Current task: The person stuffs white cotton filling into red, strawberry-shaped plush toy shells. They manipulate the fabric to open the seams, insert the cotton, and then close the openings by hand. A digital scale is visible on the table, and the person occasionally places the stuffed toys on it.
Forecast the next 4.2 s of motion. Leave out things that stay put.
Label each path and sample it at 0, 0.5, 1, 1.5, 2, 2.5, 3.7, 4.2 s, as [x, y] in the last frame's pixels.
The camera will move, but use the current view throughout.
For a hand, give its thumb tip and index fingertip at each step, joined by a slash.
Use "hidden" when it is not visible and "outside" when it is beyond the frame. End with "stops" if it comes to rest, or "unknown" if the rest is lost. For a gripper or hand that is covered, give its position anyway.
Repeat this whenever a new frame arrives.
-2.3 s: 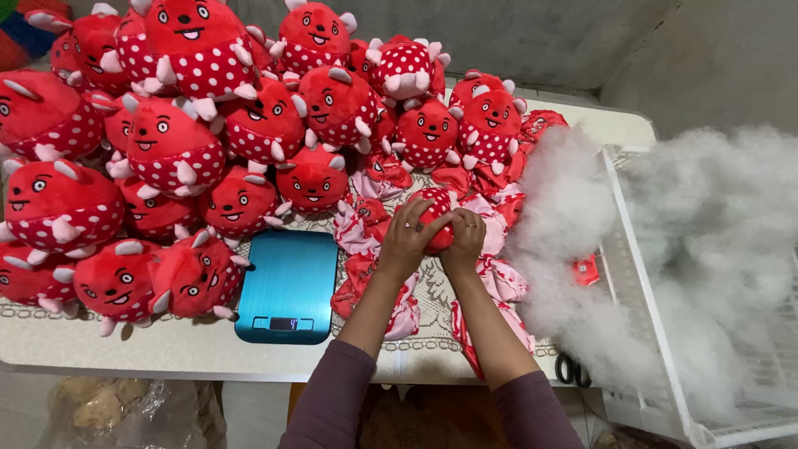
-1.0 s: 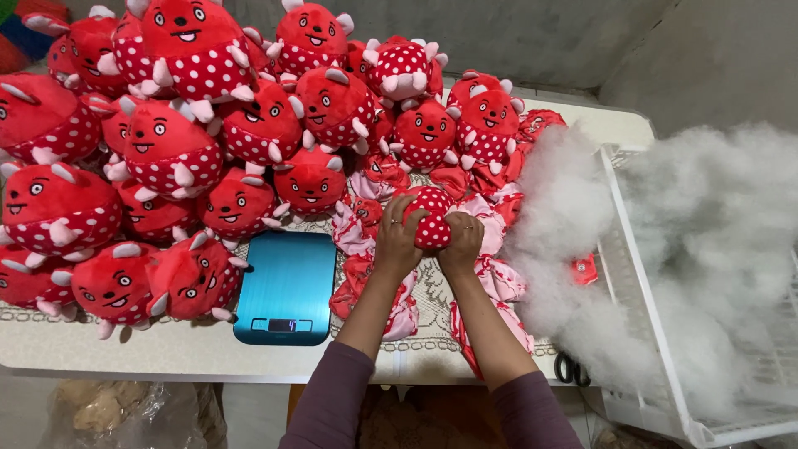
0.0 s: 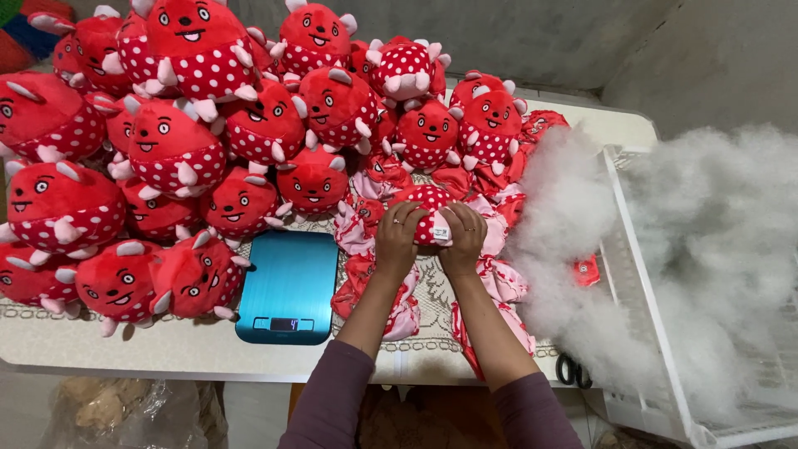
left hand: [410, 226]/[427, 211] [402, 227]/[420, 208] [407, 234]/[427, 206] [419, 244]/[436, 204] [432, 251]/[439, 205] [424, 235]/[435, 203] [412, 228]/[427, 202] [426, 232]/[432, 206]
right hand: [425, 227]/[442, 209] [449, 243]/[451, 202] [440, 220]/[457, 210] [444, 218]/[452, 216] [444, 222]/[455, 211] [445, 216]/[452, 208] [453, 217]/[448, 210] [448, 219]/[457, 216]

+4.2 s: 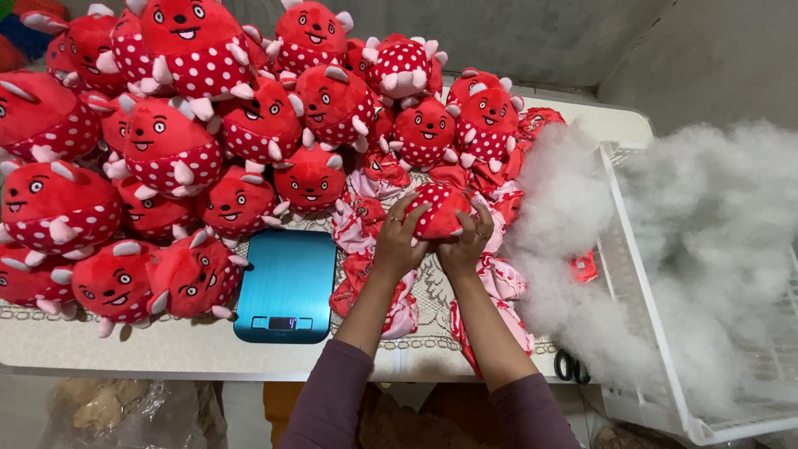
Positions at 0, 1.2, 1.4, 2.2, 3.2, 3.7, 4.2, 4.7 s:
left hand: [424, 230]/[430, 204] [430, 229]/[430, 203] [428, 227]/[426, 214] [423, 227]/[426, 209] [422, 215]/[417, 192] [426, 232]/[429, 200] [426, 226]/[432, 194] [418, 228]/[426, 195]
right hand: [446, 217]/[455, 214] [448, 218]/[451, 217] [434, 225]/[449, 221] [436, 221]/[448, 207] [430, 238]/[440, 202] [432, 230]/[425, 183] [436, 226]/[433, 179] [429, 210]/[422, 183]

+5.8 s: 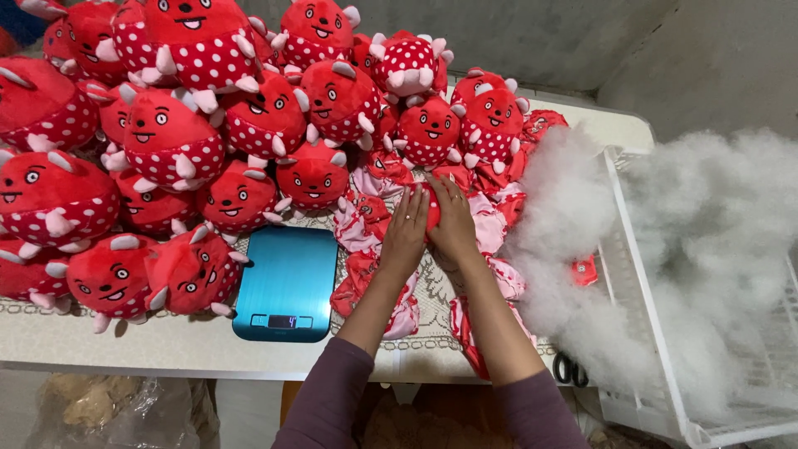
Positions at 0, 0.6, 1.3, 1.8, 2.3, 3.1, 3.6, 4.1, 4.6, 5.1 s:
red polka-dot stuffed plush toy: [430, 211] [427, 211] [431, 207] [430, 218] [445, 210] [422, 205] [340, 217] [276, 249] [275, 253] [278, 257]
left hand: [418, 236]/[427, 193] [413, 229]/[424, 193] [416, 224]/[424, 194] [410, 218]/[426, 200] [454, 240]/[416, 199] [391, 206]/[376, 175] [328, 223]/[329, 188] [265, 268]/[261, 225] [279, 264]/[265, 236] [257, 263]/[245, 224]
right hand: [428, 213]/[427, 175] [434, 224]/[423, 184] [440, 212]/[441, 201] [435, 221]/[443, 204] [480, 212]/[478, 194] [431, 230]/[470, 177] [363, 220]/[359, 187] [294, 250]/[288, 217] [296, 259]/[282, 228] [294, 268]/[296, 214]

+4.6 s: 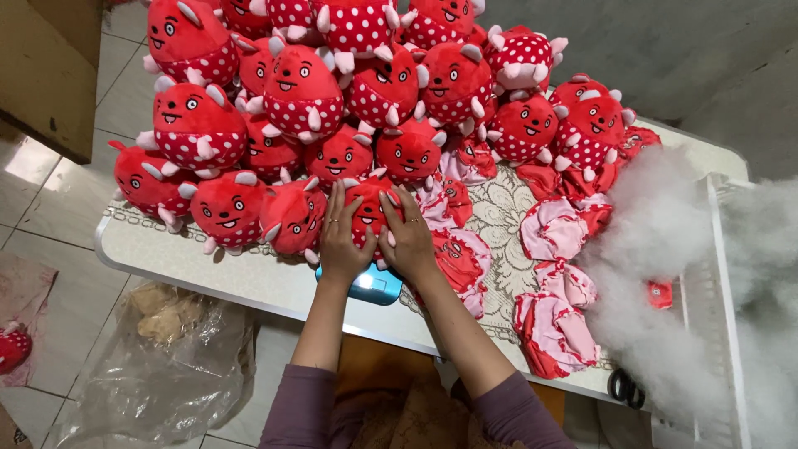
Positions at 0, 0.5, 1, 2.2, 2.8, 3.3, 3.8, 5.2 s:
red polka-dot stuffed plush toy: [369, 216] [377, 219] [377, 219] [377, 219] [374, 216] [394, 205] [403, 163] [522, 158]
left hand: [369, 227]/[362, 198] [356, 220]/[353, 182] [362, 207]/[362, 174] [354, 197]/[360, 171] [349, 195]/[356, 174] [384, 199]/[366, 166] [403, 175]/[367, 139] [505, 173]/[488, 142]
right hand: [383, 226]/[380, 194] [392, 231]/[399, 182] [410, 196]/[414, 167] [404, 192]/[394, 175] [395, 202]/[392, 189] [427, 188]/[420, 178] [442, 143]/[436, 134] [510, 171]/[566, 149]

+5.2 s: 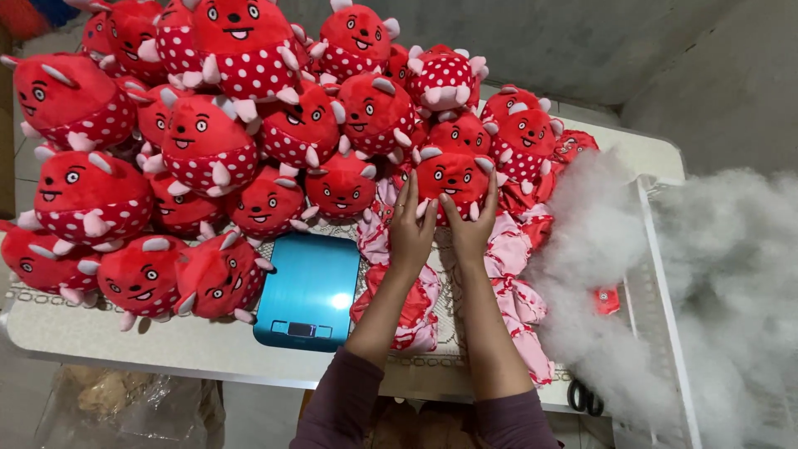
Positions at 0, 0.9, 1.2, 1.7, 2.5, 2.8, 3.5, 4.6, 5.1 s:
red polka-dot stuffed plush toy: [451, 185] [401, 210] [407, 195] [409, 186] stops
unstuffed pink and red plush shell: [509, 246] [509, 246] [509, 246] [509, 246] [509, 246] [509, 246] [509, 246] [479, 242] [470, 245]
left hand: [436, 201]/[415, 172] [381, 209]/[364, 188] [386, 212]/[376, 189] [398, 225]/[395, 188] [399, 203]/[398, 173] [404, 198]/[397, 169] [463, 236]/[468, 209] [461, 244]/[462, 233] [455, 247]/[455, 240]
right hand: [443, 197]/[496, 169] [410, 223]/[427, 188] [416, 211]/[436, 177] [411, 196]/[425, 166] [403, 194]/[410, 166] [409, 192]/[413, 166] [471, 236]/[477, 216] [493, 265]/[503, 239] [451, 270]/[486, 235]

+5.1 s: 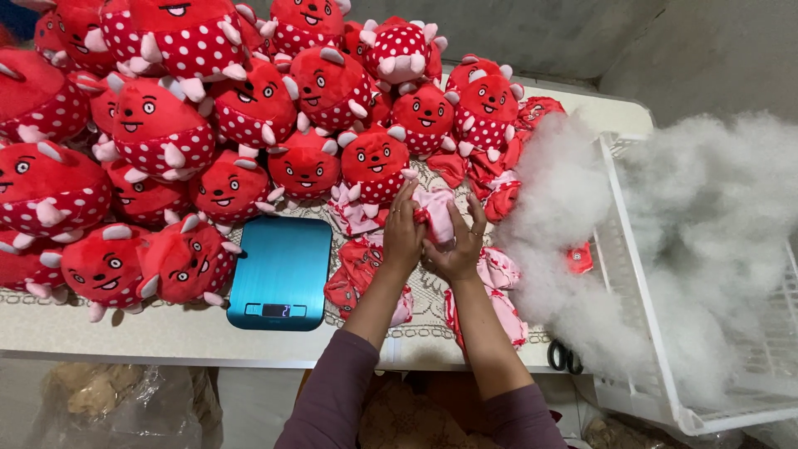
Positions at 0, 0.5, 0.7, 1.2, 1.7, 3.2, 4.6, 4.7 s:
red polka-dot stuffed plush toy: [375, 165] [375, 165] [375, 165] [375, 165] [375, 165] [421, 147] [535, 137] [535, 137]
unstuffed pink and red plush shell: [435, 212] [444, 187] [438, 185] [445, 196] hidden hidden hidden hidden
left hand: [422, 216]/[421, 210] [433, 199]/[423, 184] [421, 197]/[414, 185] [439, 213]/[439, 201] [398, 186]/[383, 168] [426, 173]/[406, 138] [489, 192]/[506, 162] [484, 188]/[500, 153]
right hand: [419, 239]/[450, 201] [435, 207]/[445, 192] [421, 213]/[430, 192] [458, 202]/[460, 183] [419, 178]/[431, 153] [443, 164]/[453, 141] [511, 150]/[528, 126] [503, 148]/[521, 127]

